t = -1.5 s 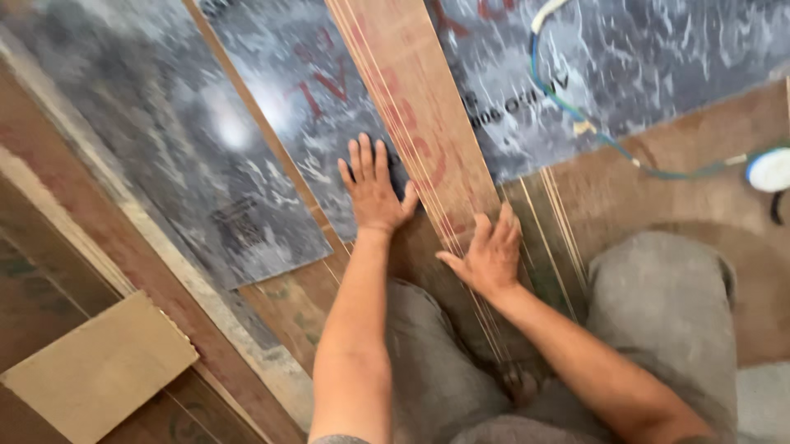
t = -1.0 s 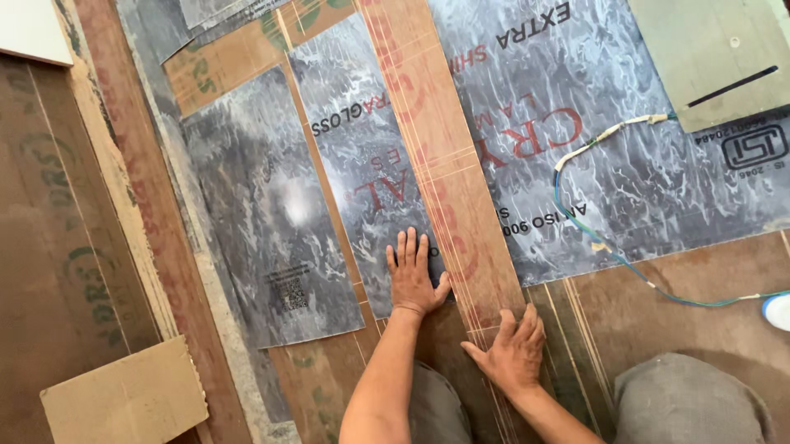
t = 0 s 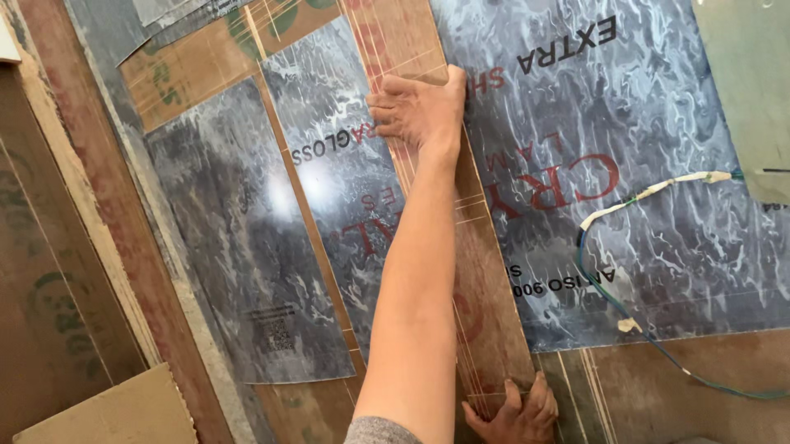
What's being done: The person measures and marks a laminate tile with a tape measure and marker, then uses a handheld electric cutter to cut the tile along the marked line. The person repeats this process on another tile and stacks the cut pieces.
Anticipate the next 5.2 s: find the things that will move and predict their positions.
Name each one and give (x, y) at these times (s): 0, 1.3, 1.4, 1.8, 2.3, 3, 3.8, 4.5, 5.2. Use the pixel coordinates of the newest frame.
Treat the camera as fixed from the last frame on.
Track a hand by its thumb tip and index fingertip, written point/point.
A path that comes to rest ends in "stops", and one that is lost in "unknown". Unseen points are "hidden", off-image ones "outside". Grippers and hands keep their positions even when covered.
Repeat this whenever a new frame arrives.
long plywood strip: (451, 197) (456, 203) (457, 202) (460, 218) (458, 229) (459, 231) (459, 240) stops
left hand: (452, 67)/(393, 85) (455, 58)/(389, 81) (453, 60)/(392, 82) (440, 129)/(395, 108) (447, 329)/(417, 282) stops
right hand: (467, 399)/(514, 381) (467, 394)/(512, 376) (466, 393)/(513, 377) (467, 394)/(511, 368) (463, 388)/(513, 366) (468, 379)/(512, 353) stops

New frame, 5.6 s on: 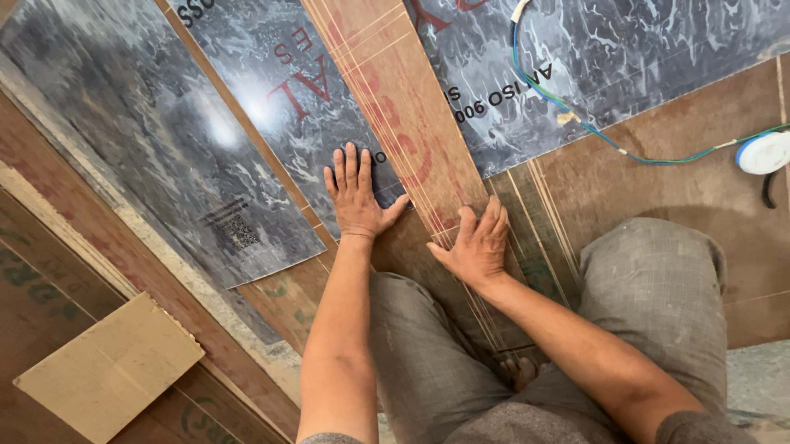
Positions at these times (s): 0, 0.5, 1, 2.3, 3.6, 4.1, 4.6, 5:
long plywood strip: (395, 99) (394, 102) (367, 20) (387, 48) (396, 64) (390, 69) (398, 96) (400, 98)
right hand: (432, 243)/(466, 205) (432, 244)/(467, 207) (427, 230)/(464, 181) (428, 243)/(466, 203) (430, 244)/(464, 200) (428, 234)/(463, 188) stops

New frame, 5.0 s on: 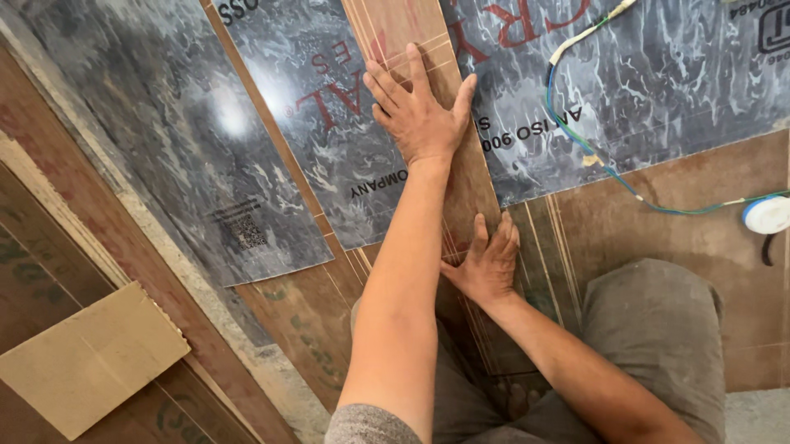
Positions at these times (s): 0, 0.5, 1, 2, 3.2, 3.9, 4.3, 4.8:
long plywood strip: (426, 117) (426, 121) (417, 133) (428, 145) outside stops
left hand: (472, 80)/(408, 46) (471, 85)/(407, 48) (383, 140)/(358, 105) (417, 206)/(385, 156) (395, 171)/(371, 136) outside (412, 4)/(326, 7) (411, 24)/(325, 23)
right hand: (436, 259)/(483, 214) (436, 258)/(483, 219) (436, 267)/(474, 226) (439, 266)/(477, 224) (440, 262)/(489, 222) (509, 130)/(496, 109) (482, 92)/(486, 60) (475, 116)/(481, 81)

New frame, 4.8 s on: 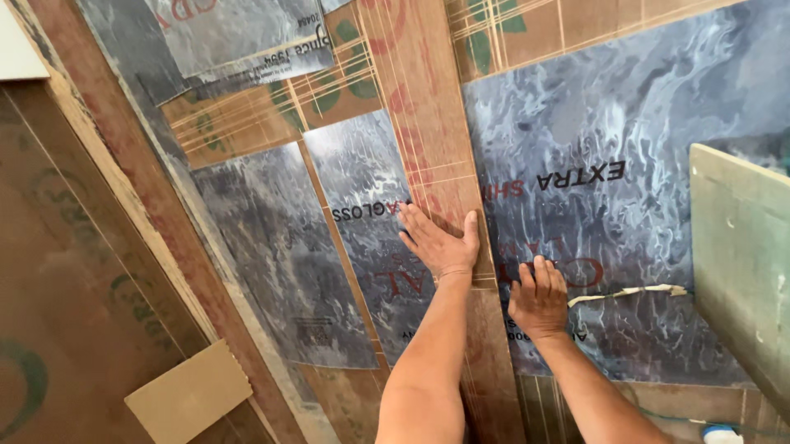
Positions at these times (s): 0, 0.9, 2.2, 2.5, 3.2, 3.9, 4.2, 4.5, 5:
red handheld electric cutter: (747, 247) (747, 247) hidden hidden outside outside outside outside outside
left hand: (474, 213)/(408, 205) (465, 181)/(405, 177) (485, 240)/(454, 212) (489, 237)/(458, 210) (496, 230)/(464, 201) (491, 231)/(459, 203) stops
right hand: (514, 281)/(523, 264) (550, 330)/(554, 312) unknown

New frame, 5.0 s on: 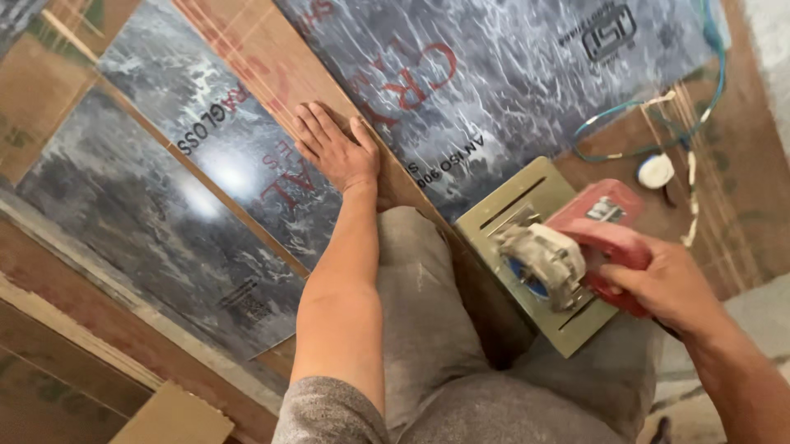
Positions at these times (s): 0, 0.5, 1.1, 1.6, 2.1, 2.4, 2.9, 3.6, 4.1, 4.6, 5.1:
red handheld electric cutter: (562, 253) (540, 224) (518, 233) (509, 222) (488, 188) (472, 168) (423, 104) outside outside outside outside
left hand: (355, 120)/(310, 105) (356, 119)/(310, 104) (360, 122)/(315, 107) (360, 126)/(319, 108) (366, 127)/(324, 111) (367, 128)/(327, 111) (372, 129)/(331, 113) (378, 133)/(336, 117) (383, 135)/(341, 119) (377, 134)/(336, 118) (369, 136)/(324, 123)
right hand: (603, 274)/(591, 242) (553, 265)/(561, 242) (533, 284)/(543, 267) (526, 268)/(538, 269) (505, 235)/(517, 233) (489, 211)/(503, 211) (442, 142)/(461, 144) outside outside outside outside

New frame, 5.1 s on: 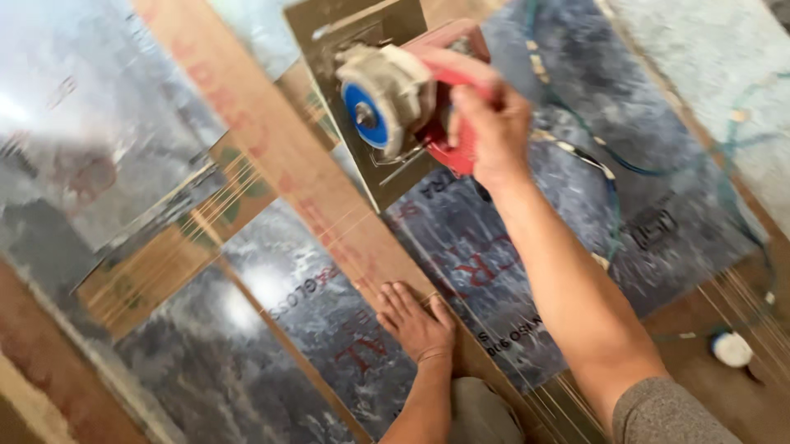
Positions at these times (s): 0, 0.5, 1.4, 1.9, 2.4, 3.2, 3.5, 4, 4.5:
long plywood strip: (321, 203) (321, 203) (321, 203) (321, 203) (321, 203) (321, 203) (321, 203) (321, 203) (359, 246)
red handheld electric cutter: (407, 99) outside outside hidden hidden outside hidden hidden hidden
white and blue tape measure: (731, 349) (731, 349) (731, 349) (731, 349) (731, 349) (702, 216) (705, 188) (700, 186) (700, 180)
left hand: (434, 298)/(394, 285) (418, 293)/(378, 281) (400, 292)/(360, 277) (409, 288)/(369, 275) (423, 272)/(382, 259) (416, 296)/(376, 284) (423, 315)/(384, 304) (433, 310)/(388, 297) (435, 288)/(383, 279)
right hand: (461, 93)/(455, 80) outside outside (683, 336)/(700, 311) (786, 364)/outside (668, 226)/(694, 199) (676, 189)/(714, 175) (680, 194)/(710, 180) (677, 174)/(709, 155)

